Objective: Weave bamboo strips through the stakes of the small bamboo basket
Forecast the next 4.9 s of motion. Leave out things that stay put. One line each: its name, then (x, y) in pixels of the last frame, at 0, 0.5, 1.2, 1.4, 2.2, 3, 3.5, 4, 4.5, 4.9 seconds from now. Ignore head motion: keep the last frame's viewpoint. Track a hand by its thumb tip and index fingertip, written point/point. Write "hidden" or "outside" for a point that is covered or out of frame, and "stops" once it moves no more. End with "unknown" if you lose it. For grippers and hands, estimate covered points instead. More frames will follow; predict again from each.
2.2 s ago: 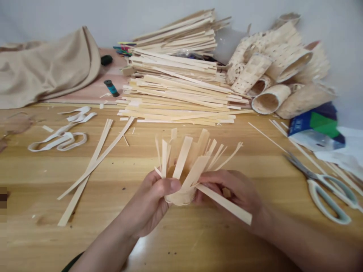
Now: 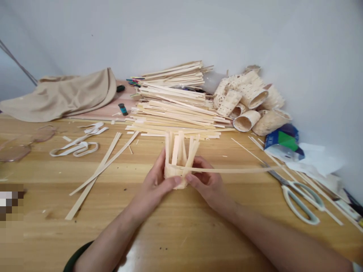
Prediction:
small half-woven bamboo basket: (178, 166) (183, 171) (181, 173) (181, 172) (180, 175) (177, 175) (178, 178) (178, 177) (182, 181) (181, 182)
long bamboo weaving strip: (227, 170) (232, 177) (227, 176) (228, 176) (257, 182) (250, 223) (244, 213) (239, 205) (252, 227) (214, 225)
right hand: (184, 175)/(184, 163) (196, 171)/(196, 172) (193, 173)/(192, 174) (192, 174)/(189, 169) (187, 181)/(179, 186) (186, 189)/(182, 168) (181, 195)/(176, 186) (181, 190)/(190, 190) (186, 192)/(187, 190) (192, 197)/(178, 196)

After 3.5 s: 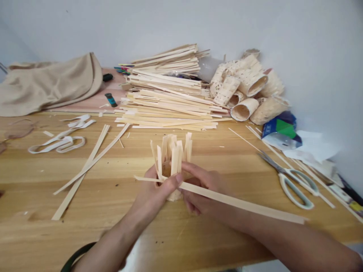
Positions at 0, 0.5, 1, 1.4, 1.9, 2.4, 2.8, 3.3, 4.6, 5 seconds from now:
small half-woven bamboo basket: (172, 171) (172, 170) (177, 174) (175, 175) (171, 169) (173, 169) (172, 170) (170, 161) (168, 156) (162, 152)
long bamboo weaving strip: (242, 204) (237, 195) (250, 217) (211, 218) (220, 167) (216, 157) (212, 156) (191, 156) (183, 161) (187, 141)
right hand: (176, 189)/(171, 179) (175, 184)/(185, 183) (181, 185)/(182, 183) (187, 191)/(171, 190) (186, 171)/(179, 166) (186, 166)/(184, 166) (185, 168)/(187, 170) (189, 163)/(183, 150) (184, 149)/(183, 154) (181, 161)/(172, 146)

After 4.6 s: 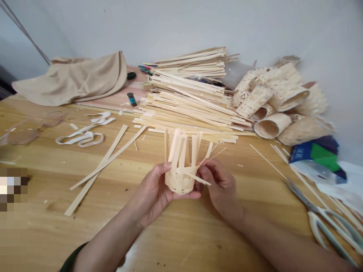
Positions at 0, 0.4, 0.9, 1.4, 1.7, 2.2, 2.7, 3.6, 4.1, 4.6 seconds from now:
small half-woven bamboo basket: (182, 170) (176, 165) (179, 171) (182, 178) (170, 163) (176, 178) (180, 168) (172, 167) (182, 179) (186, 182)
long bamboo weaving strip: (197, 178) (204, 157) (222, 167) (226, 172) (202, 152) (200, 170) (213, 172) (213, 179) (243, 213) (254, 233)
left hand: (176, 162)/(192, 163) (173, 157)/(182, 158) (177, 164)/(181, 160) (178, 164)/(187, 163) (169, 159)/(167, 151) (179, 167)/(182, 157) (191, 186)/(182, 153) (174, 161)/(176, 159) (184, 170)/(191, 164) (190, 175)/(194, 174)
right hand: (200, 166)/(197, 170) (194, 177)/(187, 159) (199, 177)/(192, 163) (199, 181)/(190, 168) (204, 177)/(197, 170) (196, 178)/(193, 183) (200, 174)/(198, 178) (211, 232)/(195, 230) (192, 185)/(184, 171) (188, 186)/(192, 193)

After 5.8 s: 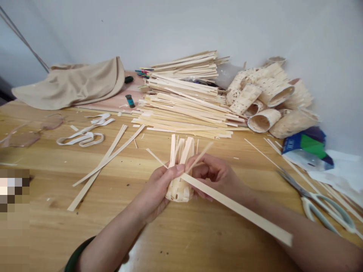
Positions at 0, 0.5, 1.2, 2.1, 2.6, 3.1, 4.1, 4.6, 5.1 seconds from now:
small half-woven bamboo basket: (180, 176) (180, 178) (173, 168) (166, 161) (176, 164) (175, 165) (179, 171) (179, 171) (177, 169)
long bamboo weaving strip: (237, 208) (239, 186) (185, 167) (197, 165) (223, 186) (233, 188) (216, 167) (210, 165) (210, 170)
left hand: (190, 164)/(196, 173) (189, 162)/(195, 178) (177, 155)/(186, 165) (180, 160)/(171, 153) (187, 166)/(181, 156) unknown
right hand: (192, 184)/(188, 174) (191, 184)/(181, 182) (187, 167)/(191, 177) (188, 182)/(177, 178) (192, 177)/(183, 165) (185, 181)/(182, 156) (192, 165)/(186, 169) (191, 164)/(186, 167) (188, 174)/(182, 166)

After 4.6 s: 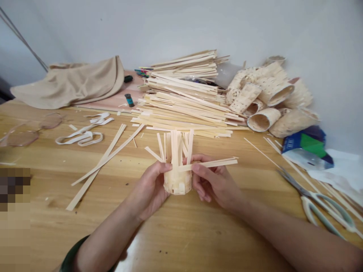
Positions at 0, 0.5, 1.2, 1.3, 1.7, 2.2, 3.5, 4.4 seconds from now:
small half-woven bamboo basket: (178, 170) (177, 168) (178, 170) (178, 170) (178, 169) (177, 169) (182, 174) (180, 178)
long bamboo weaving strip: (209, 164) (209, 169) (213, 169) (214, 170) (212, 168) (214, 167) (230, 170) (222, 163)
left hand: (177, 163)/(187, 164) (182, 163)/(188, 157) (186, 162)/(195, 159) (186, 161)/(196, 161) (185, 160)/(196, 161) (180, 154)/(195, 161) (189, 163)/(192, 162) (184, 162)/(193, 173)
right hand: (190, 163)/(185, 166) (187, 173)/(181, 165) (186, 171)/(187, 170) (187, 172)/(187, 169) (187, 171)/(184, 166) (191, 174)/(173, 164) (189, 170)/(194, 176) (196, 179)/(181, 175)

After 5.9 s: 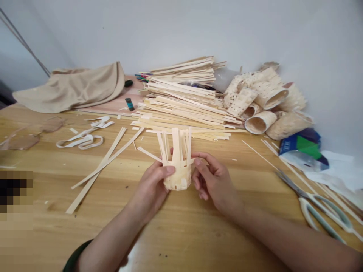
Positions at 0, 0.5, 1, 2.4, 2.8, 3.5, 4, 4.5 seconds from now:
small half-woven bamboo basket: (176, 165) (165, 158) (176, 155) (175, 151) (168, 156) (169, 161) (170, 162) (172, 163)
long bamboo weaving strip: (187, 162) (192, 152) (198, 147) (200, 151) (196, 164) (202, 166) (210, 193) (213, 179)
left hand: (180, 165)/(184, 154) (161, 153)/(167, 155) (170, 155)/(160, 151) (181, 166)/(155, 135) (173, 157)/(163, 137) (178, 163)/(176, 147) (187, 173)/(172, 149) (185, 173)/(173, 152)
right hand: (193, 158)/(187, 158) (186, 180)/(183, 177) (180, 179)/(185, 149) (186, 175)/(184, 156) (191, 177)/(178, 166) (202, 174)/(186, 169) (195, 179)/(184, 160) (185, 183)/(182, 156)

